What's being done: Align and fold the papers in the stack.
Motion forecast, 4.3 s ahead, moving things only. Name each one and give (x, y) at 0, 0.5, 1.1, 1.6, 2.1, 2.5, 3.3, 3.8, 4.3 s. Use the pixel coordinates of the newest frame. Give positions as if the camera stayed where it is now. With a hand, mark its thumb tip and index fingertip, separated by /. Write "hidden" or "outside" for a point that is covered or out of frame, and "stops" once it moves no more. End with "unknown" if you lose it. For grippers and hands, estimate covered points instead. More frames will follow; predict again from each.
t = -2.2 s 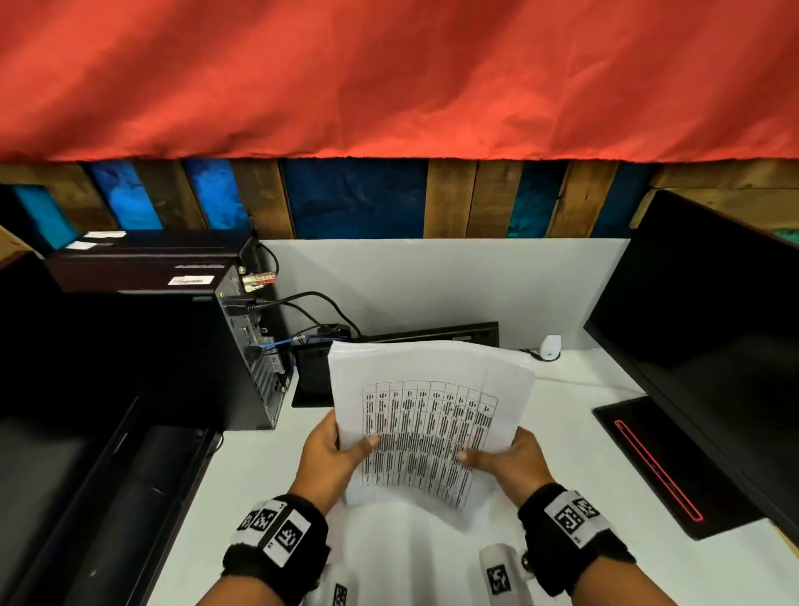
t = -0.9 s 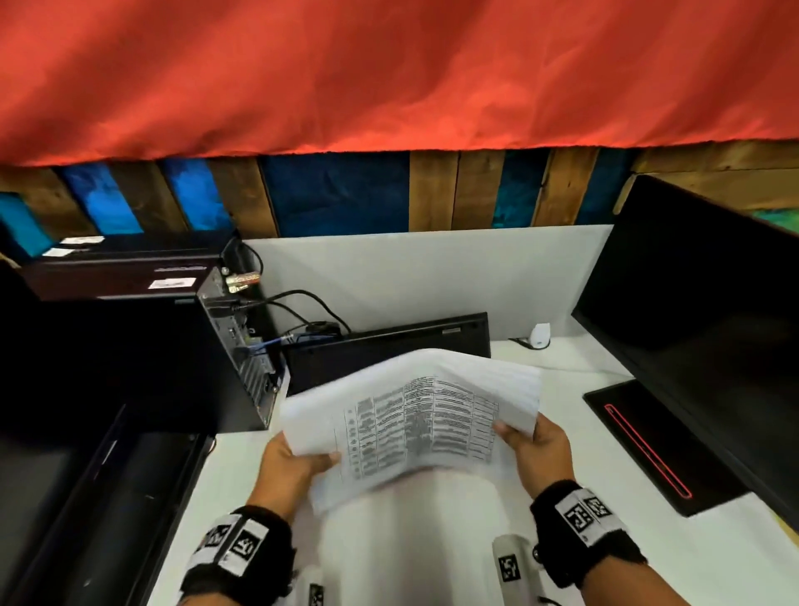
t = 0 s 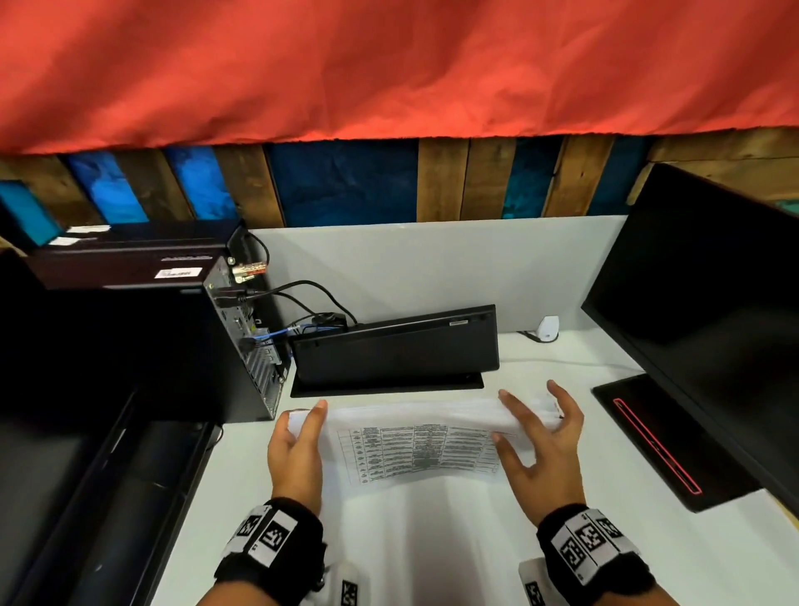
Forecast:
stack of printed white papers: (422, 445) (422, 439) (427, 445) (432, 436) (430, 447) (426, 444) (425, 421) (423, 438) (419, 438)
left hand: (317, 396)/(313, 405) (322, 396)/(314, 410) (324, 390)/(316, 394) (365, 427)/(340, 399) (350, 458)/(346, 428) (350, 445)/(340, 428) (352, 438)/(339, 416) (341, 418)/(319, 398) (326, 397)/(322, 403)
right hand: (495, 439)/(504, 396) (491, 436)/(504, 394) (490, 431)/(506, 397) (495, 430)/(508, 396) (505, 444)/(526, 414) (511, 438)/(523, 421) (496, 436)/(510, 419) (496, 432)/(531, 386) (497, 427)/(494, 396)

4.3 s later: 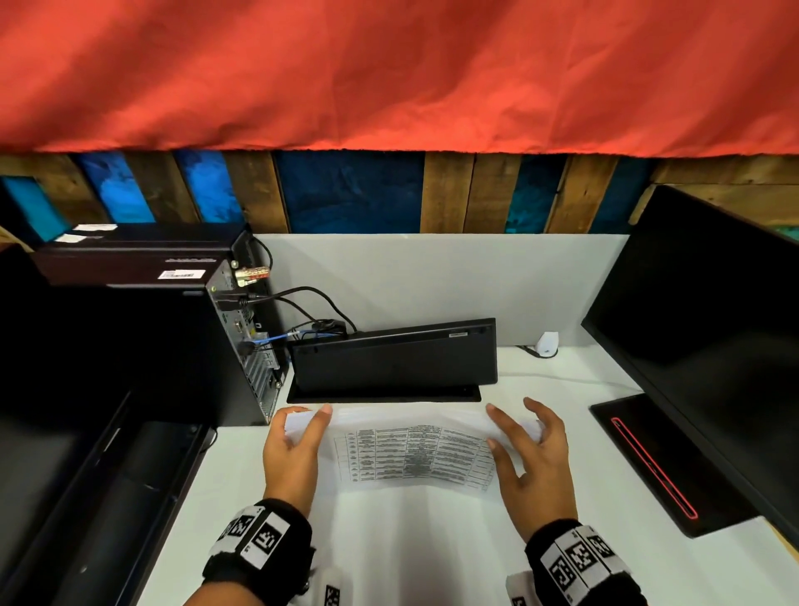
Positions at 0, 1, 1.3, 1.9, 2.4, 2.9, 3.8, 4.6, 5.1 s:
stack of printed white papers: (415, 450) (418, 453) (412, 451) (418, 453) (381, 402) (433, 426) (430, 425) (529, 476) (550, 503)
left hand: (322, 405)/(318, 411) (347, 442)/(327, 414) (338, 443)/(328, 415) (328, 443)/(326, 424) (368, 435)/(361, 419) (386, 421)/(359, 381) (353, 434)/(358, 422) (466, 479)/(463, 487) (493, 510)/(492, 519)
right hand: (493, 443)/(491, 411) (485, 451)/(500, 408) (419, 468)/(420, 403) (481, 479)/(453, 456) (472, 422)/(468, 404) (480, 421)/(531, 369) (477, 434)/(512, 387) (588, 467)/(597, 468) (599, 487)/(613, 484)

